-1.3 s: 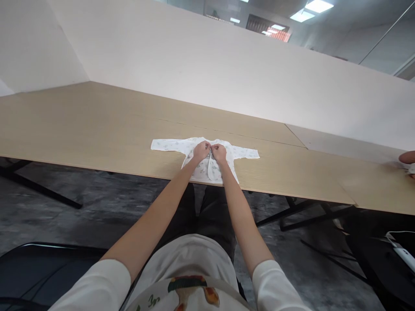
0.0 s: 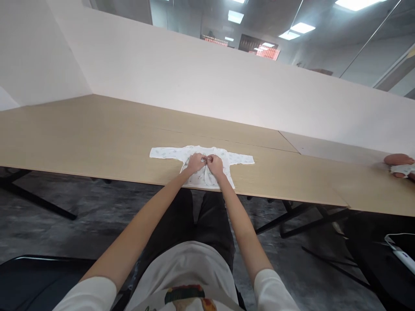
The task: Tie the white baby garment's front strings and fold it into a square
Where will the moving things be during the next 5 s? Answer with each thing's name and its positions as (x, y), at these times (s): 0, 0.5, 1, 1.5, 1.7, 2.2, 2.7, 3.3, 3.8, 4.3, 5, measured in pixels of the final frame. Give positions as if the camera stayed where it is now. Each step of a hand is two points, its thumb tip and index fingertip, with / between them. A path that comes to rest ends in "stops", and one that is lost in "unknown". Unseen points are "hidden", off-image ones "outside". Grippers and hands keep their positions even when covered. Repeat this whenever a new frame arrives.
left hand: (206, 161)/(208, 160) (206, 159)/(208, 158) (207, 159)/(208, 158) (206, 158)/(207, 159) (205, 157)/(207, 158) (204, 158)/(205, 160) (203, 159)/(205, 161) (202, 160)/(204, 159) (203, 164)/(206, 162) (206, 169)/(208, 169) (207, 166)/(207, 167)
right hand: (209, 159)/(206, 158) (212, 159)/(209, 155) (210, 159)/(207, 156) (210, 159)/(210, 158) (210, 159)/(211, 158) (211, 160)/(212, 160) (208, 160)/(207, 162) (210, 160)/(208, 161) (209, 161)/(207, 165) (210, 168)/(209, 170) (210, 168)/(208, 170)

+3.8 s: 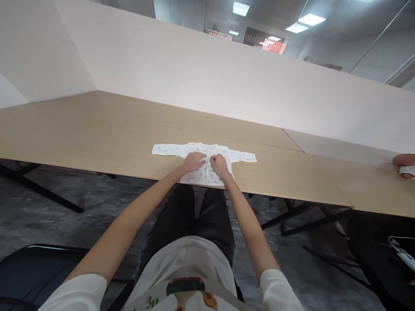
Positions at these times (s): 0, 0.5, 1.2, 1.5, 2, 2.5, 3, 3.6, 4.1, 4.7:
white patterned baby garment: (207, 164) (207, 160) (207, 159) (208, 159) (208, 159) (208, 159) (207, 159) (208, 164) (205, 162) (207, 155)
left hand: (204, 161)/(207, 159) (208, 166)/(210, 166) (209, 163)/(209, 164) (208, 163)/(209, 163) (210, 164)/(209, 161) (208, 164)/(209, 164) (209, 172)/(211, 164) (199, 156)/(199, 149) (182, 141)/(178, 139) (176, 152)/(172, 150)
right hand: (211, 159)/(209, 162) (211, 165)/(210, 168) (212, 165)/(209, 167) (210, 166)/(209, 167) (210, 166)/(209, 167) (211, 165)/(210, 166) (212, 167)/(209, 168) (225, 151)/(224, 149) unknown

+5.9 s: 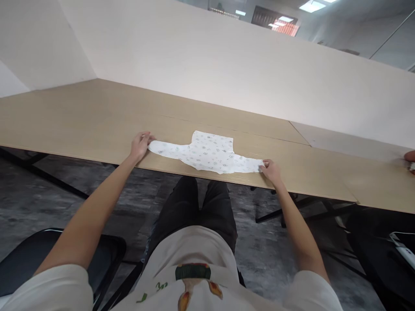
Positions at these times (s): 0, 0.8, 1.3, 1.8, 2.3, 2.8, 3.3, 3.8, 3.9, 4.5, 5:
left hand: (150, 135)/(151, 134) (155, 147)/(158, 138) (157, 145)/(156, 137) (190, 133)/(191, 124) (217, 156)/(221, 153) (185, 160)/(189, 162) (189, 156)/(191, 155) (194, 142)/(196, 141) stops
right hand: (261, 165)/(262, 162) (210, 154)/(208, 150) (197, 165)/(197, 163) (171, 236)/(171, 237) (176, 230)/(174, 229) (237, 172)/(229, 170) (241, 164)/(238, 163) (236, 150)/(233, 149) (235, 149)/(233, 149) (232, 146)/(228, 146) (229, 147)/(230, 147)

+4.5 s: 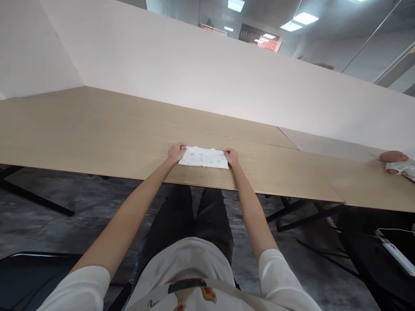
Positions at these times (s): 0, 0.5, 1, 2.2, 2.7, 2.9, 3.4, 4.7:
white patterned baby garment: (204, 157) (203, 159) (204, 158) (202, 160) (203, 160) (203, 160) (202, 160) (217, 119)
left hand: (185, 148)/(186, 146) (184, 149)/(187, 148) (184, 149)/(186, 148) (183, 149)/(185, 148) (183, 149)/(185, 148) (184, 149)/(185, 148) (183, 149)/(185, 148) (191, 81)/(188, 82)
right hand: (225, 152)/(222, 152) (223, 153)/(223, 153) (223, 150)/(223, 150) (224, 155)/(222, 154) (224, 155)/(221, 154) (222, 155)/(221, 154) (223, 155)/(222, 154) (261, 97)/(258, 107)

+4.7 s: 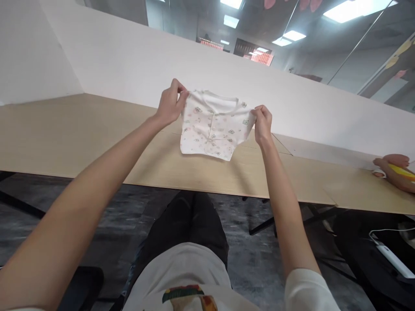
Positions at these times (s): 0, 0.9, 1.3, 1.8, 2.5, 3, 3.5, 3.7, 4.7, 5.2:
white patterned baby garment: (213, 125) (201, 169) stops
left hand: (188, 92)/(186, 92) (162, 148)/(156, 150) (163, 144)/(162, 143) (201, 155)/(202, 157) (202, 154)/(204, 156) (205, 155)/(206, 157) (205, 161)/(204, 163) (204, 163)/(204, 163) (205, 162)/(206, 161) (204, 166)/(203, 169)
right hand: (253, 106)/(251, 115) (239, 164)/(240, 162) (241, 156)/(238, 151) (208, 155)/(205, 154) (208, 157)/(206, 154) (209, 154)/(208, 152) (211, 153)/(210, 151) (209, 154)/(208, 153) (205, 160)/(206, 156) (208, 165)/(207, 162)

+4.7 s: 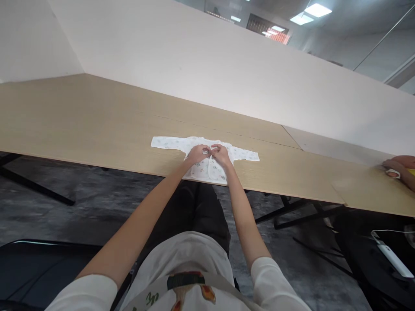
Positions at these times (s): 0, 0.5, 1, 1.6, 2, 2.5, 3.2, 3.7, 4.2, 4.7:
left hand: (210, 154)/(212, 153) (209, 158)/(208, 161) (206, 162)/(207, 164) (207, 162)/(211, 165) (200, 160)/(205, 157) (207, 144)/(208, 143) stops
right hand: (210, 151)/(211, 147) (214, 157)/(212, 153) (212, 165)/(210, 160) (211, 161)/(211, 158) (218, 164)/(215, 157) (211, 147)/(211, 148) (216, 148)/(212, 146) (214, 148)/(211, 145) stops

